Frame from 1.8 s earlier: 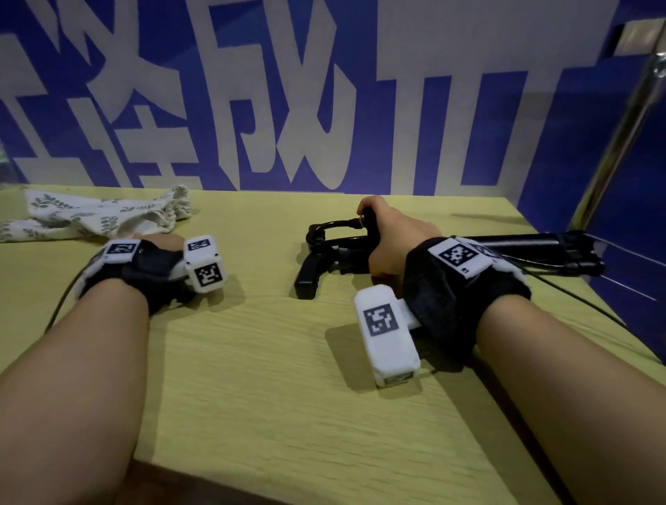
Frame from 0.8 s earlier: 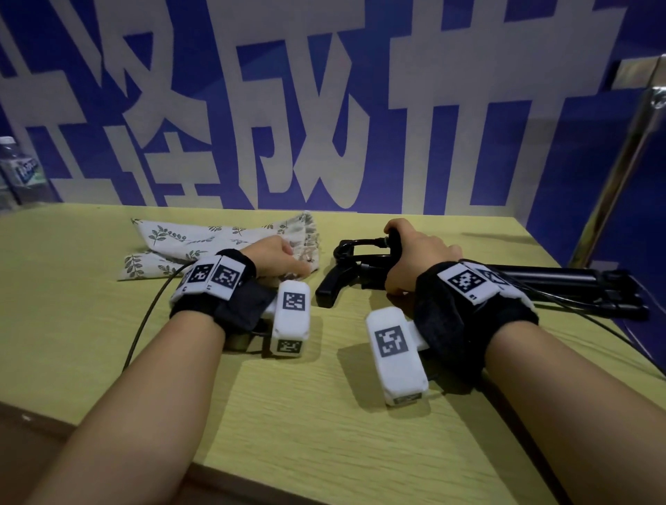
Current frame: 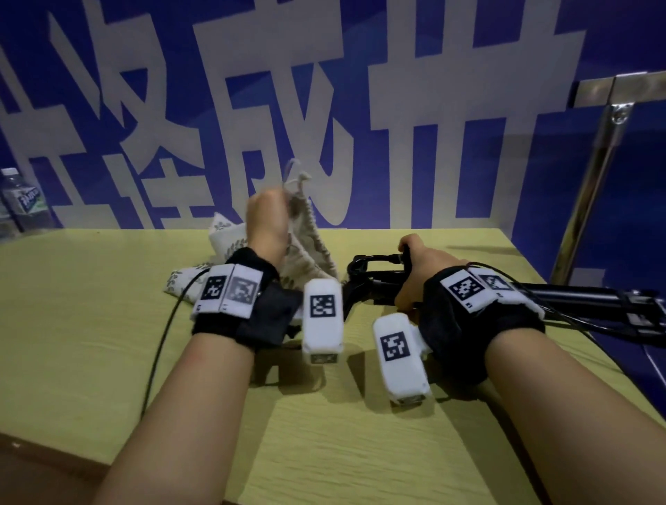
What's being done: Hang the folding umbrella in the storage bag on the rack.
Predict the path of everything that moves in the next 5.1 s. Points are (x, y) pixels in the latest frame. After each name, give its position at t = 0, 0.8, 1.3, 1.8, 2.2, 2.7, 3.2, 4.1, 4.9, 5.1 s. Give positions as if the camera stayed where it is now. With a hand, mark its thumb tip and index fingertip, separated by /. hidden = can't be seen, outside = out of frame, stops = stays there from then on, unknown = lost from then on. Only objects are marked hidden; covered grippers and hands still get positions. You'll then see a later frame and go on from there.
black folding umbrella (tripod-like frame): (510, 295) (473, 259) (452, 294) (496, 299) (473, 325) (448, 326) (424, 317) (404, 294) (406, 310) (401, 315)
white leaf-print drawstring bag: (265, 255) (276, 275) (267, 275) (313, 284) (308, 299) (298, 290) (294, 292) (278, 296) (281, 296) (278, 300)
left hand: (285, 193)/(291, 202) (298, 240)/(290, 255) (310, 235)/(313, 248) (350, 231)/(361, 223) (356, 247)/(366, 235) (358, 256)/(342, 271) (333, 253)/(333, 237) (309, 223)/(309, 239) (379, 274)/(366, 283) (341, 251)/(337, 245)
right hand: (404, 304)/(400, 254) (383, 253)/(393, 189) (362, 305)/(356, 251) (368, 275)/(380, 233) (339, 302)/(339, 270) (346, 302)/(336, 275) (435, 340)/(415, 315) (415, 296)/(355, 265) (412, 335)/(394, 312) (398, 326)/(384, 312)

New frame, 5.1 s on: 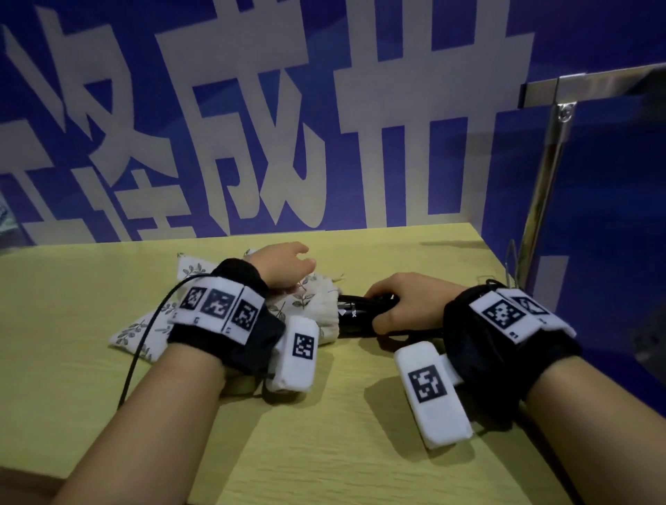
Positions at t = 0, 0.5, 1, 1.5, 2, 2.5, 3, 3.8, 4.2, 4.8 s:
black folding umbrella (tripod-like frame): (373, 314) (382, 302) (387, 289) (389, 292) (397, 235) (430, 110) (444, 78) (531, 43) outside outside
white leaf-print drawstring bag: (255, 307) (240, 311) (274, 263) (276, 308) (265, 284) (331, 241) (366, 256) (494, 222) (620, 249) outside
left hand: (314, 255)/(311, 249) (294, 276)/(295, 271) (265, 166)/(277, 166) (299, 254)/(298, 234) (278, 164)/(273, 176) (350, 79)/(370, 88) outside/(479, 14) outside outside outside
right hand: (369, 325)/(357, 312) (393, 309)/(363, 292) (398, 295)/(364, 269) (407, 290)/(372, 270) (397, 234)/(353, 222) (410, 146)/(414, 175) (431, 162)/(439, 180) (626, 84)/outside outside outside

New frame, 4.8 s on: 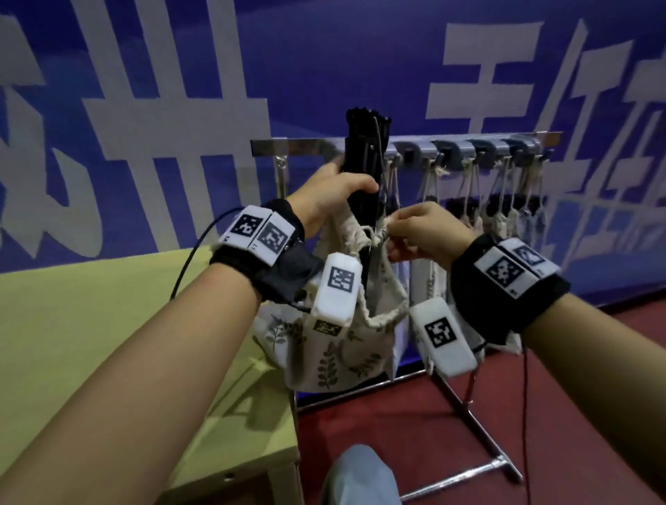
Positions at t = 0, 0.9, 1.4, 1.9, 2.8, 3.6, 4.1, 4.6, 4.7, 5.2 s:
black folding umbrella (tripod-like frame): (363, 208) (391, 314) (376, 331) (362, 328) (346, 309) (350, 319) (371, 337) (380, 335) (378, 334) (375, 328)
white leaf-print drawstring bag: (338, 318) (406, 367) (425, 375) (438, 391) (411, 403) (381, 407) (371, 408) (378, 408) (379, 410) (392, 405)
left hand: (378, 187)/(374, 173) (397, 298)/(378, 272) (375, 368)/(366, 366) (367, 336)/(361, 341) (357, 281)/(311, 290) (369, 298)/(364, 287) (380, 315)/(375, 336) (366, 349)/(360, 327) (366, 362)/(359, 331) (349, 320)/(355, 315)
right hand: (385, 227)/(385, 236) (431, 260)/(430, 270) (440, 236)/(440, 250) (429, 237)/(429, 251) (397, 228)/(394, 237) (403, 266)/(404, 270) (386, 274)/(373, 269) (391, 270)/(380, 274) (393, 271)/(382, 275) (399, 275)/(387, 279)

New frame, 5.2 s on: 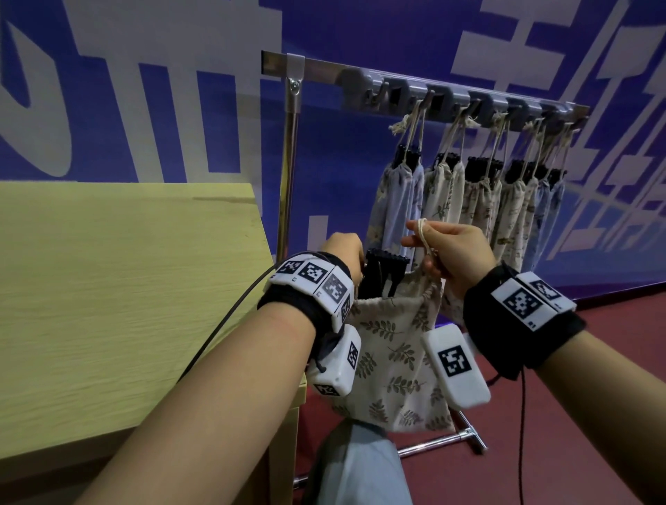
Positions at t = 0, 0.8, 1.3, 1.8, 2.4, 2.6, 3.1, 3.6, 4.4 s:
black folding umbrella (tripod-like frame): (383, 279) (374, 278) (404, 281) hidden hidden hidden (370, 263) (399, 267) hidden
white leaf-print drawstring bag: (393, 359) (388, 352) (387, 345) (360, 346) (352, 342) (354, 343) (371, 325) (405, 336) (374, 346)
left hand: (353, 270)/(359, 266) (336, 253)/(340, 246) (376, 238)/(391, 209) (376, 207)/(381, 195) (357, 198)/(360, 189) (362, 199)/(369, 191) (329, 189)/(331, 180) (362, 208)/(371, 187) (376, 228)/(368, 192)
right hand: (419, 222)/(405, 225) (409, 234)/(397, 235) (415, 244)/(405, 252) (378, 278)/(386, 299) (377, 263)/(396, 294) (380, 275)/(404, 298) (410, 203)/(398, 226) (456, 198)/(442, 213) (418, 219)/(388, 220)

